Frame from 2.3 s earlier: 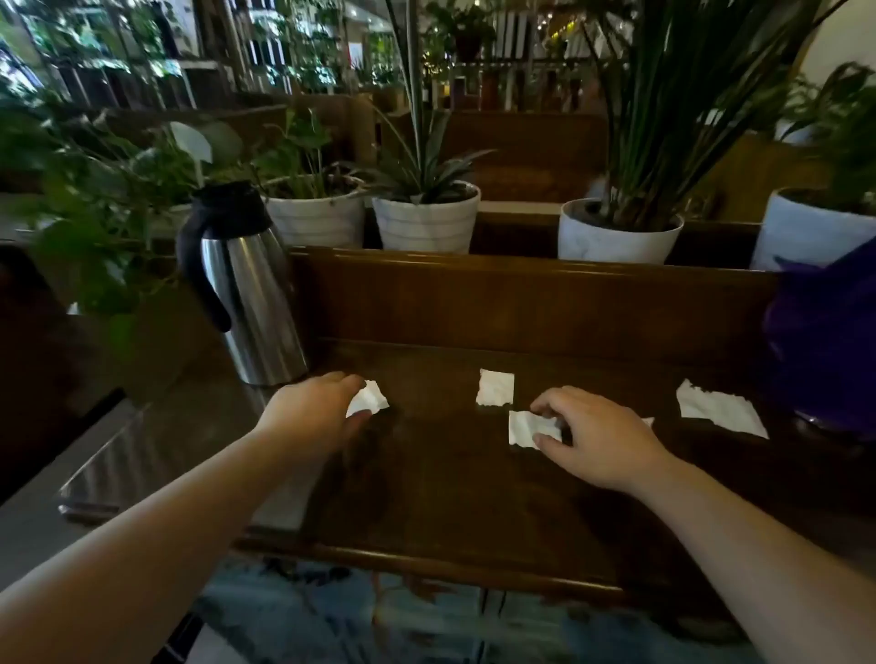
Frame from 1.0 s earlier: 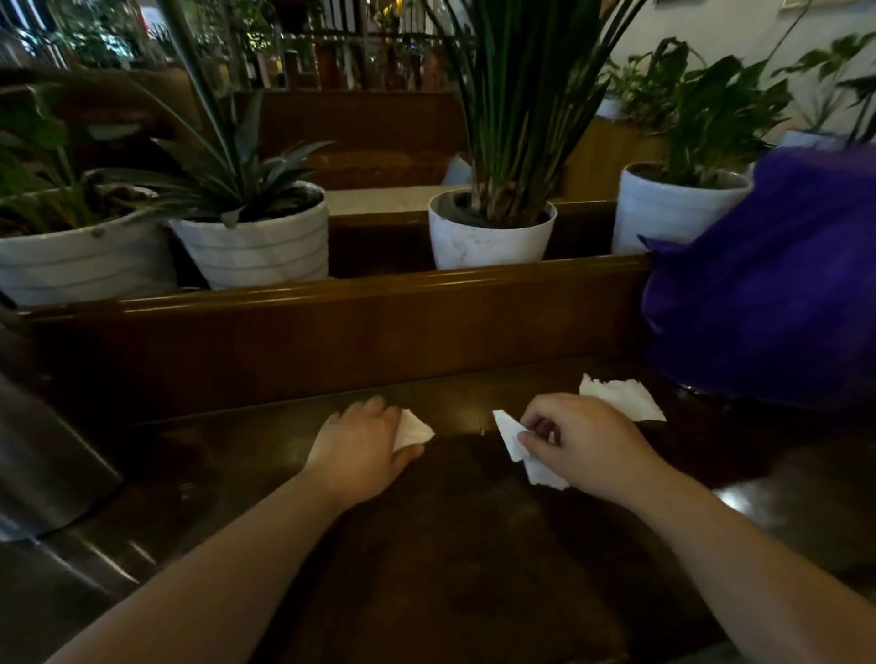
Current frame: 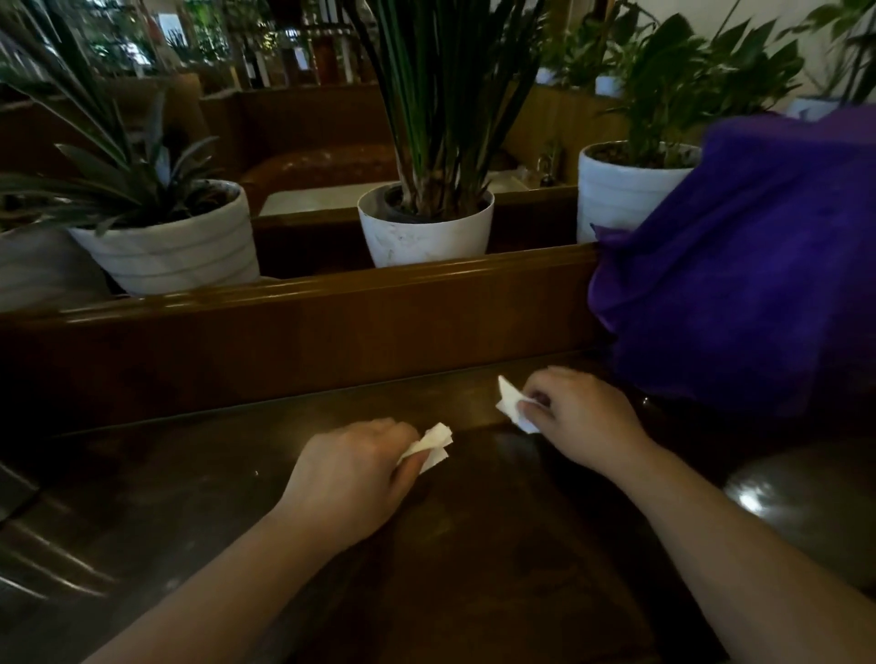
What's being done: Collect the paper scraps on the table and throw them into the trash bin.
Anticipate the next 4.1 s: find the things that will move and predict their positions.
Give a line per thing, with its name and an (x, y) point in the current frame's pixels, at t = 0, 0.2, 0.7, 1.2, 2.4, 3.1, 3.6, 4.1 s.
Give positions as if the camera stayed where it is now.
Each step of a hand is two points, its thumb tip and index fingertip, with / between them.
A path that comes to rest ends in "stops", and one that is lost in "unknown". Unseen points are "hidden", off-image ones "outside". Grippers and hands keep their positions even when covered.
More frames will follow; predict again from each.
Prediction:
white paper scraps: (431, 444) (449, 436) (484, 446) (507, 527) outside outside outside outside
white paper scraps: (516, 405) (550, 399) (553, 408) (706, 560) outside outside outside hidden
left hand: (428, 453)/(429, 441) (452, 445)/(447, 435) (483, 456)/(476, 442) (512, 538)/(508, 514) outside outside outside outside
right hand: (516, 400)/(518, 400) (555, 378)/(556, 378) (559, 412)/(561, 407) (704, 584)/(719, 600) outside outside outside outside

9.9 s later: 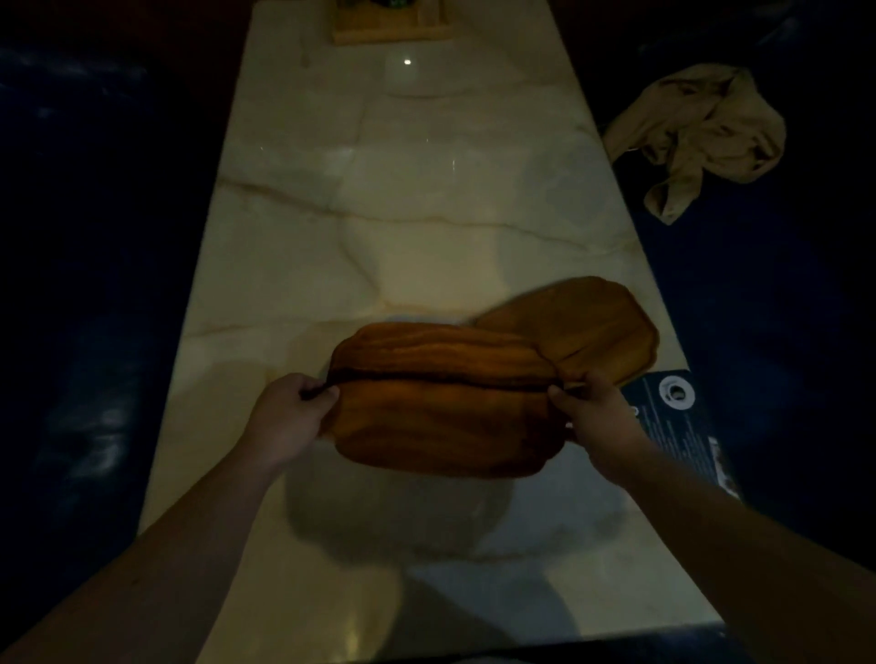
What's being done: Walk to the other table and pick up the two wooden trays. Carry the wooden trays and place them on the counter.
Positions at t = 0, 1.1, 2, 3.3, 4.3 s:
wooden tray with dark stripe: (445, 400) (561, 347) (528, 357) hidden hidden
left hand: (336, 384)/(332, 393) (484, 379)/(474, 383) (431, 379)/(417, 375) unknown
right hand: (549, 384)/(551, 372) (641, 325)/(637, 309) (619, 301)/(612, 313) unknown

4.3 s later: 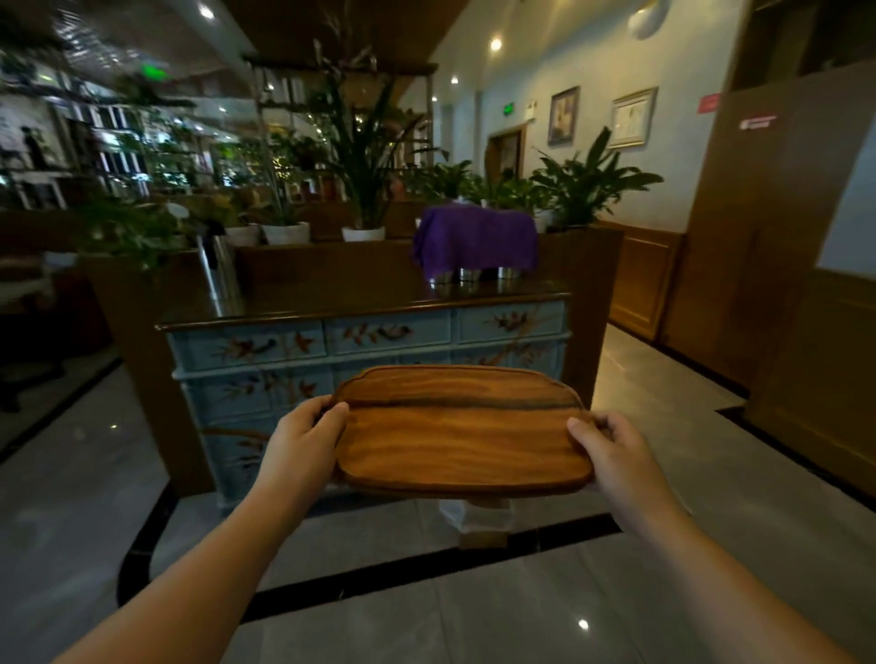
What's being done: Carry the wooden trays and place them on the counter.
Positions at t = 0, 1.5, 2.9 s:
wooden tray with dark stripe: (463, 429) (309, 275) (325, 284)
left hand: (345, 397)/(355, 396) (265, 265)/(261, 267) (295, 281)/(295, 281)
right hand: (569, 410)/(568, 416) (350, 267)/(351, 271) (353, 277)/(359, 280)

